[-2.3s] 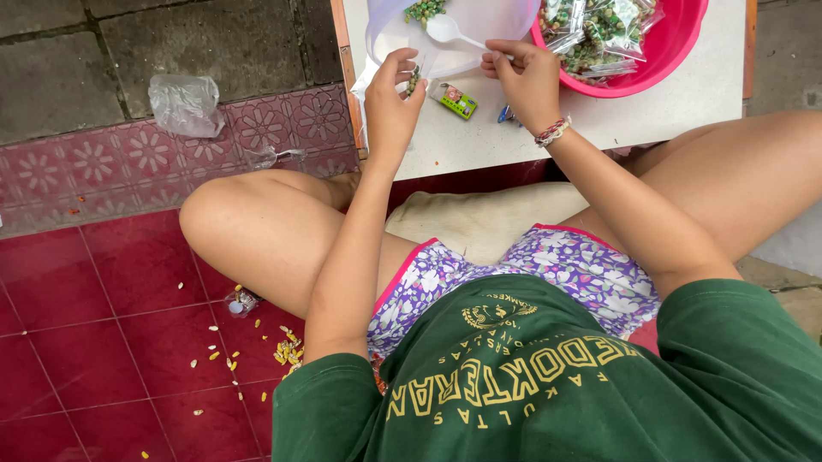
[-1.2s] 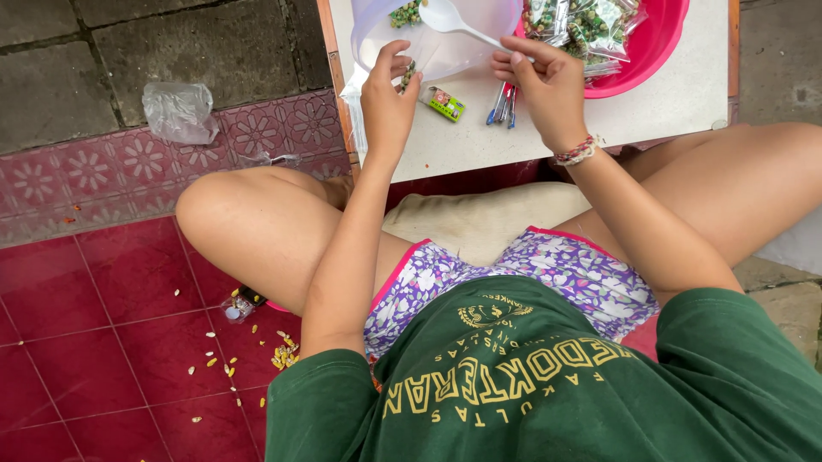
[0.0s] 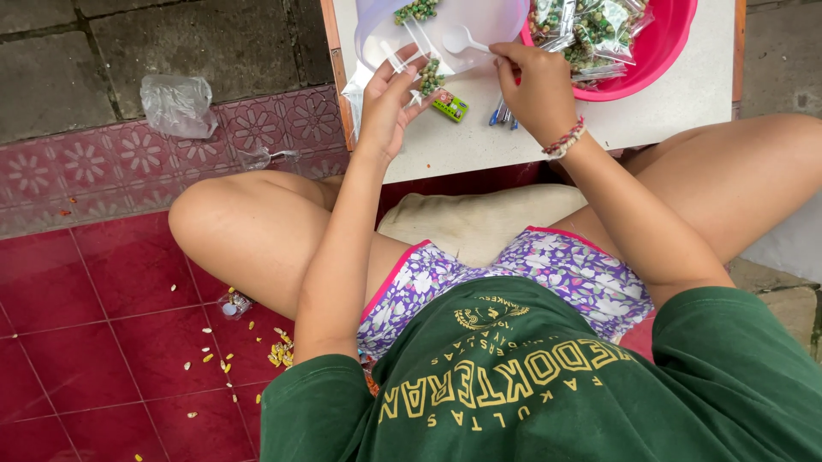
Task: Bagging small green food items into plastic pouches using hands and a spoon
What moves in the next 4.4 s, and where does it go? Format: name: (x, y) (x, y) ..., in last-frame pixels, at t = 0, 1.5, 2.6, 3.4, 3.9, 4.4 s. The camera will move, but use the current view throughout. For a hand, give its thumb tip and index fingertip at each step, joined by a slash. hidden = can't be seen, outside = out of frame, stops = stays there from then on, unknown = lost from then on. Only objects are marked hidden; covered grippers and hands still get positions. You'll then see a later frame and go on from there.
white plastic spoon: (473, 44) (471, 28) (488, 21) (448, 36) (475, 22) (485, 35)
small clear pouch of green peas: (425, 74) (408, 70) (414, 65) (408, 80) (417, 63) (419, 59)
right hand: (501, 59)/(491, 49) (515, 57)/(506, 40) (535, 58)/(511, 47) (486, 54)/(476, 44) (521, 47)/(509, 32) (534, 63)/(523, 48)

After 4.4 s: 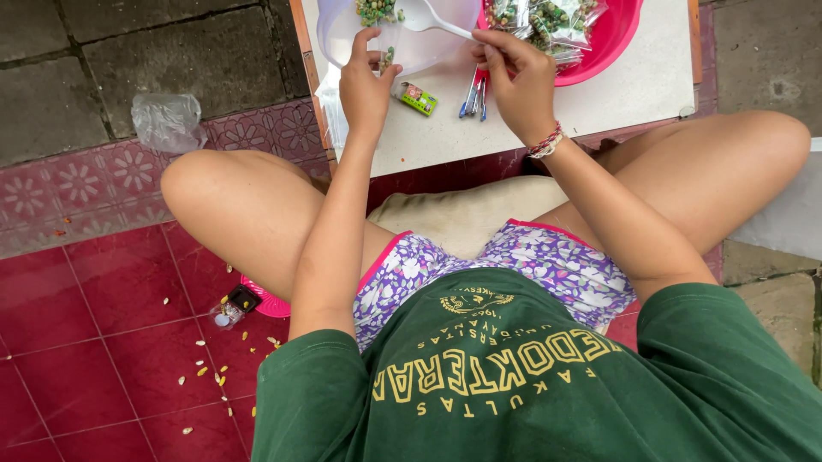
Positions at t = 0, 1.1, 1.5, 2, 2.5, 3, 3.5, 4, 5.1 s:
white plastic spoon: (439, 23) (428, 34) (411, 37) (435, 19) (450, 23) (456, 13) (412, 40) (427, 21) (432, 59)
small clear pouch of green peas: (387, 56) (372, 64) (375, 68) (386, 61) (390, 56) (386, 53) (370, 76) (383, 76) (377, 57)
left hand: (398, 67)/(378, 34) (379, 66)/(371, 41) (386, 72)/(366, 44) (393, 67)/(377, 35) (395, 64)/(384, 29) (396, 56)/(381, 26) (379, 77)/(368, 53) (392, 80)/(381, 51) (385, 57)/(377, 29)
right hand: (489, 47)/(476, 33) (461, 51)/(448, 44) (448, 51)/(437, 44) (478, 40)/(467, 27) (503, 41)/(488, 31) (490, 37)/(478, 25) (449, 52)/(437, 47) (470, 37)/(458, 27) (465, 70)/(456, 60)

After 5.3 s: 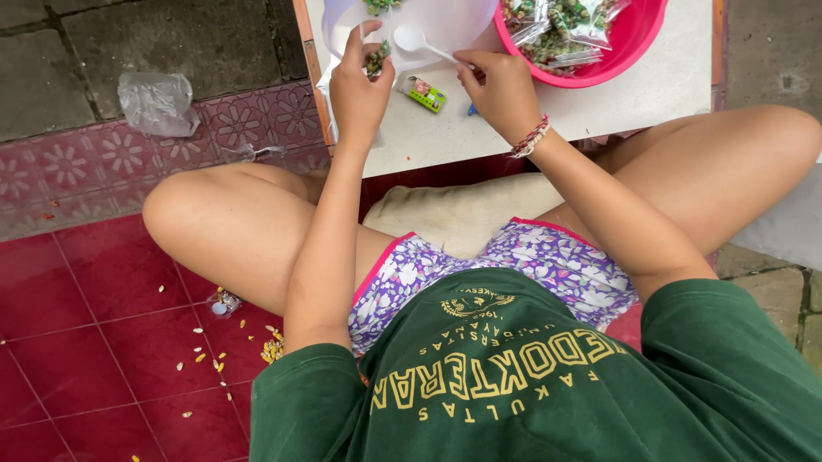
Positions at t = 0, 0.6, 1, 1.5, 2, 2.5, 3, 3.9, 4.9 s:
white plastic spoon: (426, 46) (404, 24) (433, 15) (448, 24) (437, 2) (439, 1) (437, 3) (425, 15) (430, 12)
small clear pouch of green peas: (376, 58) (370, 72) (390, 57) (391, 47) (384, 55) (398, 51) (398, 46) (392, 49) (390, 60)
left hand: (386, 58)/(377, 27) (378, 75)/(371, 45) (396, 62)/(387, 30) (398, 51)/(387, 21) (392, 61)/(380, 28) (404, 56)/(395, 25) (404, 52)/(394, 21) (400, 56)/(384, 21) (394, 71)/(386, 44)
right hand: (460, 68)/(454, 56) (446, 60)/(436, 46) (476, 54)/(468, 41) (478, 50)/(471, 39) (461, 40)/(453, 29) (465, 35)/(456, 23) (466, 32)/(461, 21) (495, 49)/(470, 44) (465, 35)/(461, 22)

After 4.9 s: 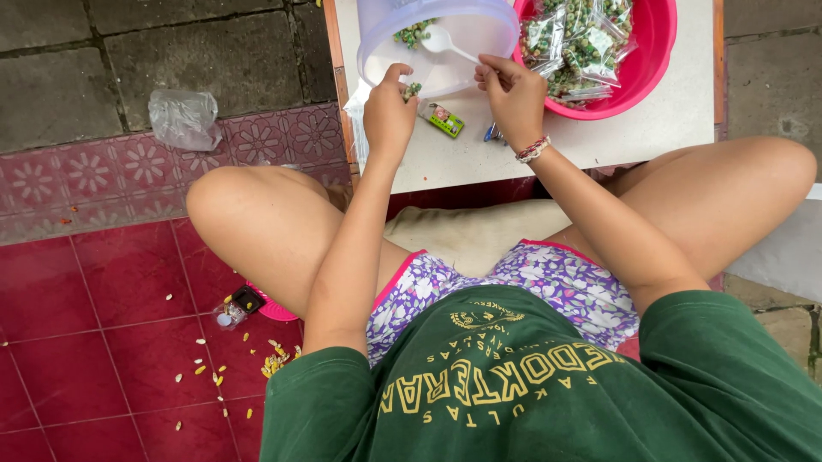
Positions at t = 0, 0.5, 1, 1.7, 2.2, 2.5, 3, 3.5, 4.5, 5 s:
white plastic spoon: (452, 47) (455, 45) (456, 48) (467, 33) (469, 40) (479, 31) (446, 54) (463, 39) stops
small clear pouch of green peas: (411, 89) (429, 77) (438, 91) (421, 82) (420, 79) (418, 81) (411, 83) (411, 81) (419, 78) (419, 77)
left hand: (414, 99)/(408, 74) (437, 91)/(436, 63) (454, 90)/(438, 69) (429, 88)/(411, 48) (428, 86)/(405, 45) (425, 86)/(404, 47) (413, 87)/(400, 52) (414, 86)/(401, 52) (421, 89)/(409, 52) (421, 89)/(409, 51)
right hand: (484, 69)/(480, 57) (492, 66)/(485, 55) (497, 69)/(491, 59) (522, 54)/(512, 44) (537, 71)/(511, 62) (528, 66)/(510, 55) (473, 74)/(470, 65) (504, 63)/(498, 51) (522, 49)/(515, 40) (529, 49)/(514, 42)

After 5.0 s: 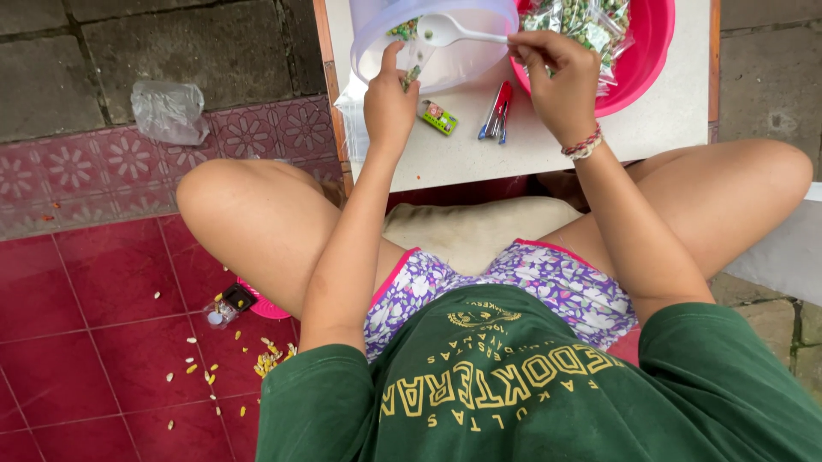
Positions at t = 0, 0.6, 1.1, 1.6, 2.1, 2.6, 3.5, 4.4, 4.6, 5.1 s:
white plastic spoon: (462, 33) (468, 32) (441, 51) (441, 44) (464, 35) (458, 45) (424, 53) (469, 42) (466, 46) (465, 57)
left hand: (414, 84)/(402, 45) (414, 73)/(408, 57) (409, 91)/(409, 77) (409, 91)/(407, 77) (416, 86)/(410, 70) (419, 86)/(412, 68) (416, 99)/(410, 82) (417, 86)/(411, 69) stops
right hand: (525, 45)/(510, 38) (510, 55)/(505, 44) (473, 70)/(468, 61) (477, 68)/(475, 59) (515, 62)/(510, 49) (517, 80)/(504, 68) (463, 72)/(456, 68) (526, 63)/(520, 52) (533, 72)/(516, 63) (493, 67)/(490, 58)

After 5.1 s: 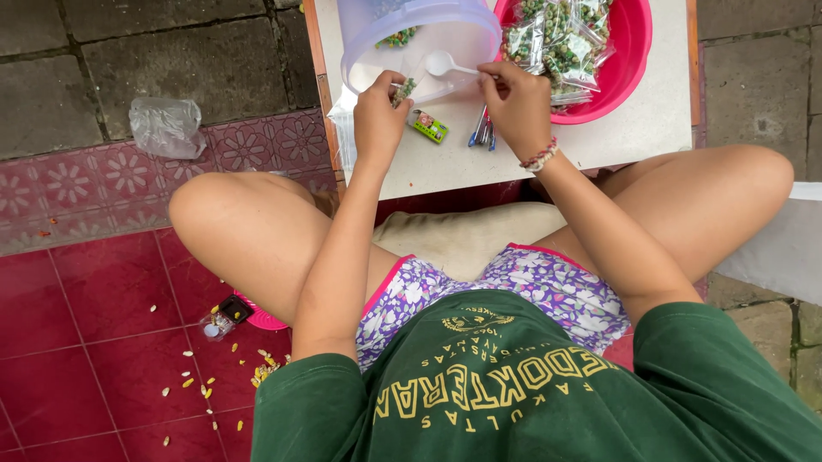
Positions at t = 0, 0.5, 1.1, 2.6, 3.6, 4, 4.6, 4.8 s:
white plastic spoon: (455, 67) (433, 56) (457, 46) (426, 63) (434, 49) (467, 57) (460, 62) (468, 57)
right hand: (483, 76)/(479, 67) (466, 74)/(461, 68) (504, 72)/(499, 63) (458, 83)/(455, 80) (475, 81)/(474, 75) (525, 74)/(518, 71) (527, 83)/(507, 79) (510, 74)/(507, 63)

